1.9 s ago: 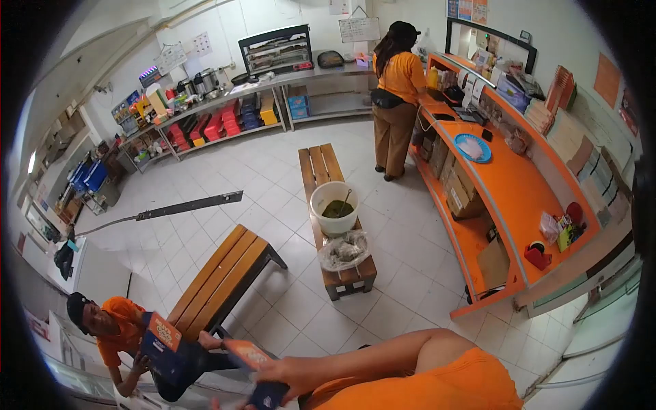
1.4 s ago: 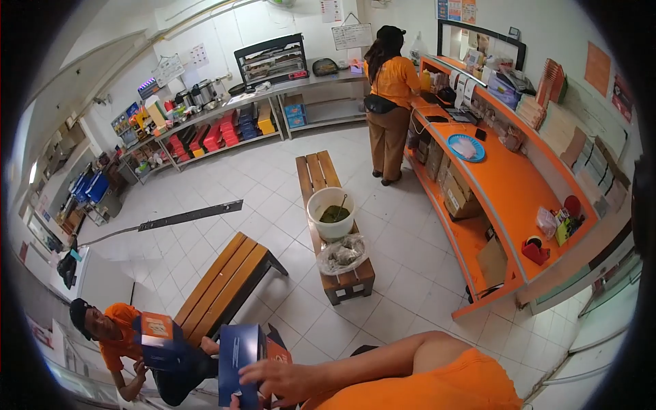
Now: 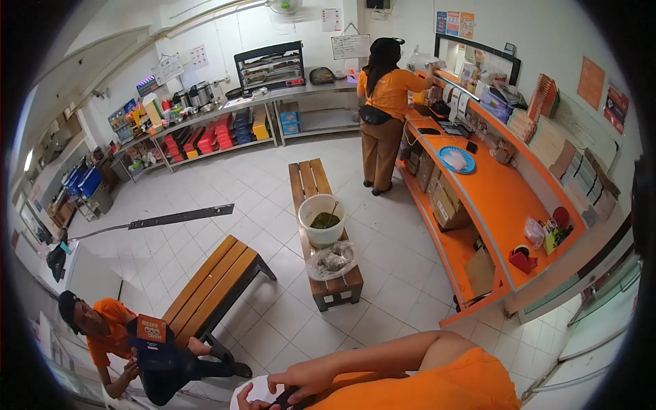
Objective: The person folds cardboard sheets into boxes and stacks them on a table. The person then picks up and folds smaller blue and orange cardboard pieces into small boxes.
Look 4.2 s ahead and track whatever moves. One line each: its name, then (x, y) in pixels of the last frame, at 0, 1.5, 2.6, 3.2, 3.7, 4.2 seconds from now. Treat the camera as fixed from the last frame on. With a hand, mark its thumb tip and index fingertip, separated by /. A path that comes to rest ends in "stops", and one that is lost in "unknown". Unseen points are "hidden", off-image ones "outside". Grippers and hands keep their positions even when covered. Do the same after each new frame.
blue and orange cardboard box: (264, 395) (232, 378) (224, 381) (219, 391) (223, 382) (230, 388)
left hand: (274, 406)/(253, 386) outside outside outside outside/(225, 409) outside
right hand: (289, 398)/(285, 393) (247, 366)/(243, 360) (240, 361)/(237, 350) (238, 373)/(232, 363) (245, 363)/(242, 352) (249, 368)/(245, 364)

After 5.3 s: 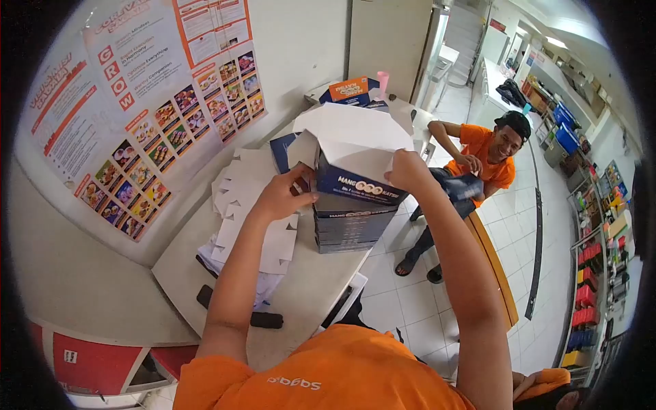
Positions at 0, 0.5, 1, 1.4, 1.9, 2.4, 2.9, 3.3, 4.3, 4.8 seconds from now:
blue and orange cardboard box: (251, 197) (251, 197) (251, 197) (262, 207) (408, 237) (562, 345) (533, 342) (507, 343) (515, 347) (540, 328)
left hand: (315, 193)/(313, 175) (308, 205)/(322, 187) (287, 241)/(269, 223) (251, 215)/(250, 218) (396, 214)/(380, 197) (490, 311)/(491, 313) (485, 312)/(486, 310) (462, 309)/(465, 307) (476, 324)/(477, 318) (476, 315)/(477, 318)
right hand: (386, 173)/(398, 160) (390, 164)/(390, 163) (398, 162)/(407, 168) (463, 285)/(467, 282) (465, 348)/(501, 326) (481, 368)/(511, 338) (464, 347)/(497, 325) (470, 332)/(492, 320) (491, 339)/(489, 331) (470, 351)/(480, 335)

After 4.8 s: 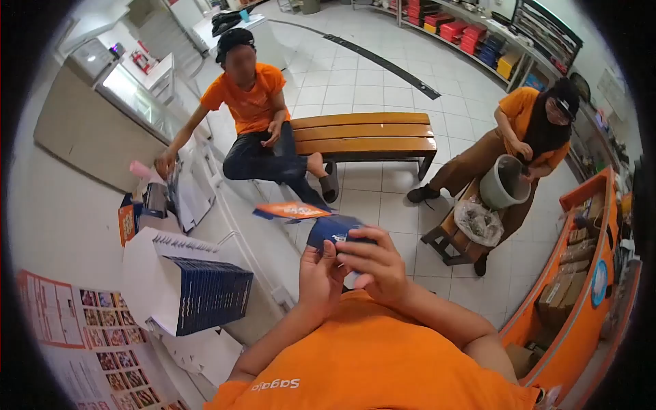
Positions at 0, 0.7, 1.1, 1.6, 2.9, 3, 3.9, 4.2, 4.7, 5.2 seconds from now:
blue and orange cardboard box: (326, 230) (303, 245) (281, 243) (302, 237) (375, 226) (350, 240) (339, 227) (363, 278) (336, 281) (337, 255)
left hand: (325, 238)/(334, 232) (313, 255)/(322, 246) (301, 252)/(313, 247) (287, 262)/(294, 257) (322, 242)/(328, 230) (323, 239)/(331, 229) (332, 243)/(335, 247) (339, 276)/(340, 256) (332, 282)/(331, 253) (358, 277)/(332, 254)
right hand: (347, 284)/(343, 254) (329, 285)/(322, 259) (296, 251)/(289, 222) (306, 246)/(293, 221) (348, 276)/(357, 268) (348, 271)/(360, 260) (344, 252)/(351, 234) (364, 262)/(372, 248) (353, 289)/(355, 279) (348, 273)/(348, 260)

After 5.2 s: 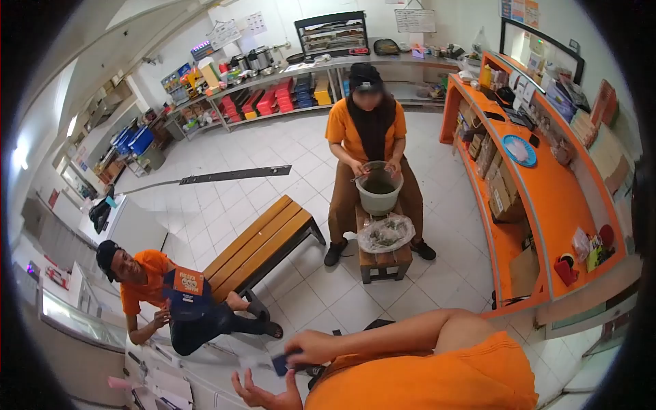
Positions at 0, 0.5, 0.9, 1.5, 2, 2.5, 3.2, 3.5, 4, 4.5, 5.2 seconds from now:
blue and orange cardboard box: (271, 363) outside outside outside outside outside outside outside stops
blue and orange cardboard box: outside outside outside outside outside outside outside outside hidden (208, 358) (256, 351)
left hand: (287, 368)/(253, 368) outside unknown
right hand: (292, 367)/(287, 359) (237, 387)/(217, 369) outside outside outside outside outside outside (280, 307)/(279, 303) (285, 397)/(248, 386) (277, 355)/(263, 337)

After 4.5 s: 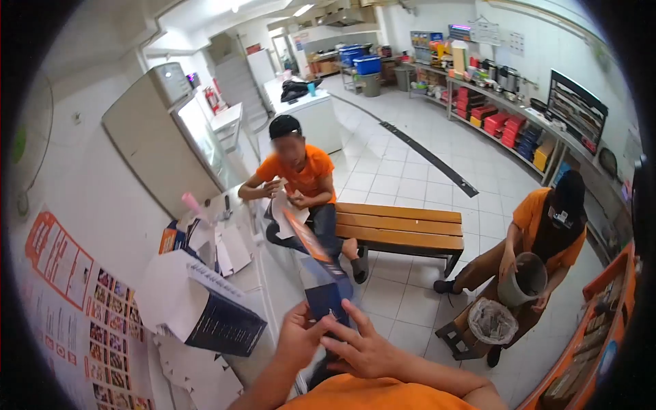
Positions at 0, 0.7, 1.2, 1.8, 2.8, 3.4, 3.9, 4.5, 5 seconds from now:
blue and orange cardboard box: (323, 287) (349, 313) (333, 307) (362, 325) (326, 303) (318, 300) (362, 302) (383, 363) (400, 334)
left hand: (331, 316)/(329, 297) (350, 316)/(357, 317) (331, 317)/(333, 310) (336, 343)/(343, 328) (303, 317)/(308, 307) (299, 302)/(303, 299) (366, 299)/(369, 307) (381, 368)/(380, 356) (404, 344)/(387, 318)
right hand: (331, 362)/(324, 333) (359, 328)/(368, 307) (341, 340)/(347, 313) (349, 338)/(358, 328) (320, 348)/(325, 337) (332, 333)/(339, 321) (378, 324)/(386, 322) (406, 359)/(414, 349) (409, 334)/(408, 332)

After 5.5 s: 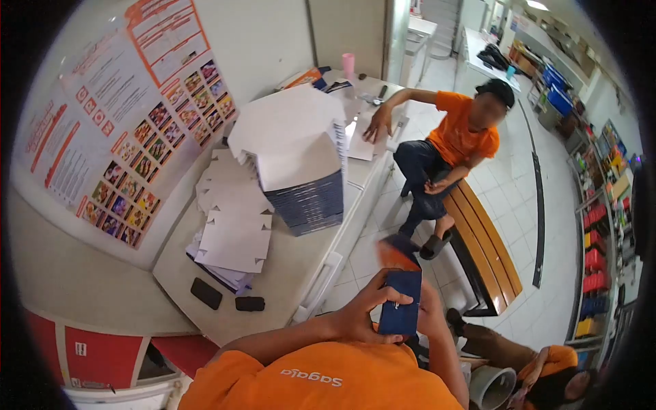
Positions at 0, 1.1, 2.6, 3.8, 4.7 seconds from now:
blue and orange cardboard box: (400, 292) (293, 135) hidden hidden hidden
blue and orange cardboard box: (235, 217) (235, 217) hidden (377, 225) (366, 282)
left hand: (399, 335)/(410, 298) (262, 178)/(256, 160) (227, 204)/(227, 202) (404, 270)/(411, 266) (385, 295)/(396, 261)
right hand: (410, 287)/(422, 260) (331, 139)/(337, 129) (404, 247)/(410, 242) (405, 282)/(426, 268) (383, 320)/(395, 299)

